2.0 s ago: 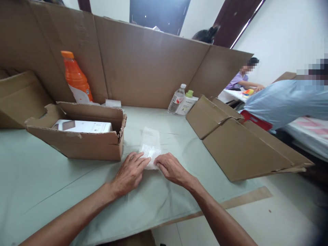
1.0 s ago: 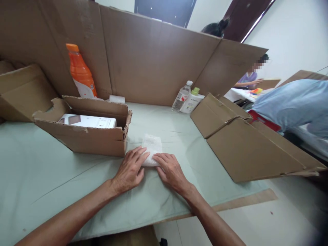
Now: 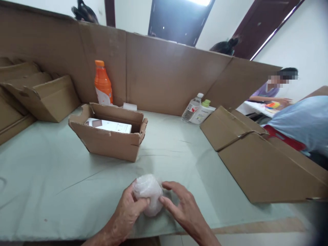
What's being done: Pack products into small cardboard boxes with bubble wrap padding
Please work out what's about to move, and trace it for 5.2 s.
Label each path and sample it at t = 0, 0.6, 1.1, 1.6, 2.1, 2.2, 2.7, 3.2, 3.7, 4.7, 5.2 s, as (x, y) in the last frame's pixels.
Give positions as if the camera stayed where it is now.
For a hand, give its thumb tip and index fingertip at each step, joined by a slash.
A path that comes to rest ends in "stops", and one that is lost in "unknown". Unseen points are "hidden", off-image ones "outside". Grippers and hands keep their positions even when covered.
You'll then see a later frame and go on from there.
bubble wrap strip: (149, 194) (146, 190) (139, 190) (137, 197) (155, 114) (143, 111) (142, 125) (140, 127) (139, 130) (136, 131) (137, 126)
cardboard box with white carton: (110, 134) (110, 134) (110, 134) (110, 134) (110, 134) (110, 134) (112, 130) (112, 130) (111, 132) (112, 134) (127, 132)
left hand: (150, 199)/(152, 182) (141, 206)/(145, 182) (127, 205)/(136, 187) (122, 206)/(131, 198) (95, 145)/(93, 129) (98, 136)/(96, 120) (98, 137)/(102, 129) (94, 137)/(101, 133) (100, 141)/(107, 137) (80, 149)/(68, 132) (96, 159)/(85, 141)
right hand: (161, 197)/(159, 186) (150, 189)/(148, 179) (137, 194)/(140, 184) (134, 214)/(135, 177) (148, 115)/(152, 114) (140, 109)/(145, 109) (144, 123)/(146, 123) unknown

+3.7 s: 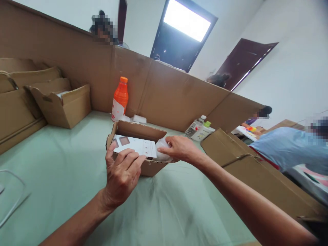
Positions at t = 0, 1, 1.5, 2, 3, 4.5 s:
bubble wrap strip: (162, 148) (159, 149) (163, 144) (161, 143) (35, 99) hidden
cardboard box with white carton: (140, 150) (139, 151) (146, 148) (148, 144) (27, 132) (27, 132)
left hand: (138, 160)/(146, 157) (108, 165)/(101, 146) (119, 175)/(111, 156) (123, 182)/(113, 159) (43, 160)/(12, 153) (148, 177)/(148, 169)
right hand: (161, 148)/(165, 148) (172, 166)/(172, 157) (161, 167)/(165, 155) unknown

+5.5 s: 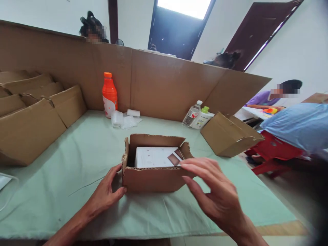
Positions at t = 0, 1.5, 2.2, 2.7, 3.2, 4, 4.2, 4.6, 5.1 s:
cardboard box with white carton: (156, 164) (158, 134) stops
bubble wrap strip: (117, 120) (117, 120) (113, 162) (115, 194) (106, 185) (108, 182) (110, 164) (112, 166) (113, 164)
left hand: (123, 184)/(124, 165) (118, 132)/(120, 126) (104, 149)/(109, 153) (107, 186)/(108, 179) (96, 191)/(98, 190) (93, 187)/(99, 182) (86, 173)/(97, 171) (93, 183)/(92, 171) (97, 192)/(108, 180)
right hand: (187, 175)/(182, 168) (177, 149)/(174, 150) (177, 152)/(177, 148) (132, 194)/(126, 190) (115, 169)/(111, 168) (125, 174)/(118, 167) (127, 188)/(120, 170) (128, 177)/(125, 163) (119, 186)/(113, 183)

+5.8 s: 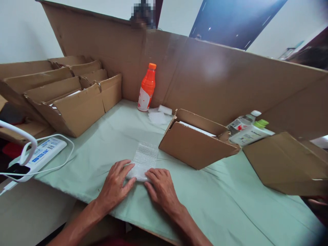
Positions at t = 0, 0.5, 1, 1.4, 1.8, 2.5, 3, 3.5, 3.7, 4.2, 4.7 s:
bubble wrap strip: (143, 163) (144, 168) (142, 176) (141, 171) (140, 175) (148, 172) (191, 154) (207, 119) (192, 122) (180, 120) (179, 121)
left hand: (132, 175)/(135, 166) (131, 176)/(137, 170) (133, 182)/(138, 178) (132, 174)/(133, 165) (135, 177)/(134, 162) (141, 173)/(142, 167) (144, 157)/(143, 153) (145, 163)/(145, 158) stops
right hand: (147, 182)/(144, 177) (152, 183)/(147, 173) (150, 187)/(146, 178) (148, 180)/(146, 172) (145, 184)/(143, 178) (157, 178)/(156, 173) (202, 163)/(201, 158) (215, 119)/(214, 121) (198, 119)/(199, 123) (178, 116)/(179, 120) (175, 120)/(176, 123)

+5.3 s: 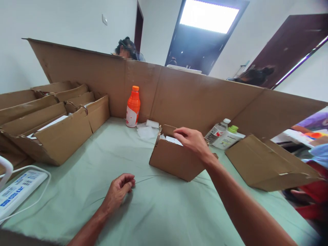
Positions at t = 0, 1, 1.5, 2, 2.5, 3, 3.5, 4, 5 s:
cardboard box with white carton: (179, 155) (194, 167) (188, 169) (125, 155) (106, 123) (107, 113) stops
bubble wrap strip: (162, 137) (167, 152) (159, 151) (105, 161) hidden hidden hidden hidden hidden
cardboard box with purple-white packs: (266, 164) (266, 164) (266, 164) (266, 164) (266, 164) (266, 164) (266, 164) (266, 164) (289, 173)
left hand: (134, 182)/(135, 178) (161, 175)/(159, 158) (154, 178)/(156, 161) (113, 200)/(103, 179) (117, 151)/(110, 139) (115, 136)/(109, 126) (123, 157)/(122, 152) (173, 196)/(178, 189) outside/(202, 239)
right hand: (177, 135)/(173, 135) (200, 184)/(203, 181) (200, 184)/(203, 177) (145, 156)/(148, 144) (117, 152)/(117, 138) (116, 146)/(114, 138) (131, 159)/(130, 154) (220, 176)/(216, 171) (268, 166)/(269, 171)

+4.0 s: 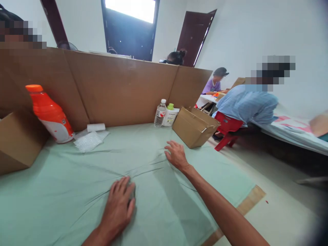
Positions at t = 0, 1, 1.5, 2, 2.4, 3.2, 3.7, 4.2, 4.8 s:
cardboard box with purple-white packs: (194, 127) (193, 129) (163, 182) (157, 176) (127, 158) (136, 155) (131, 155) (125, 156) (109, 162)
small bubble wrap sheet: (88, 142) (88, 142) (88, 142) (88, 142) (88, 142) (88, 140) outside outside outside
left hand: (129, 198)/(134, 185) (157, 238)/(160, 222) (104, 236)/(103, 204) (116, 222)/(111, 189) (89, 197)/(87, 174) (80, 135)/(77, 134) (1, 161)/(7, 161) (69, 206)/(76, 207) (64, 209)/(70, 211)
right hand: (167, 151)/(164, 148) (192, 127)/(194, 131) (204, 206)/(198, 193) unknown

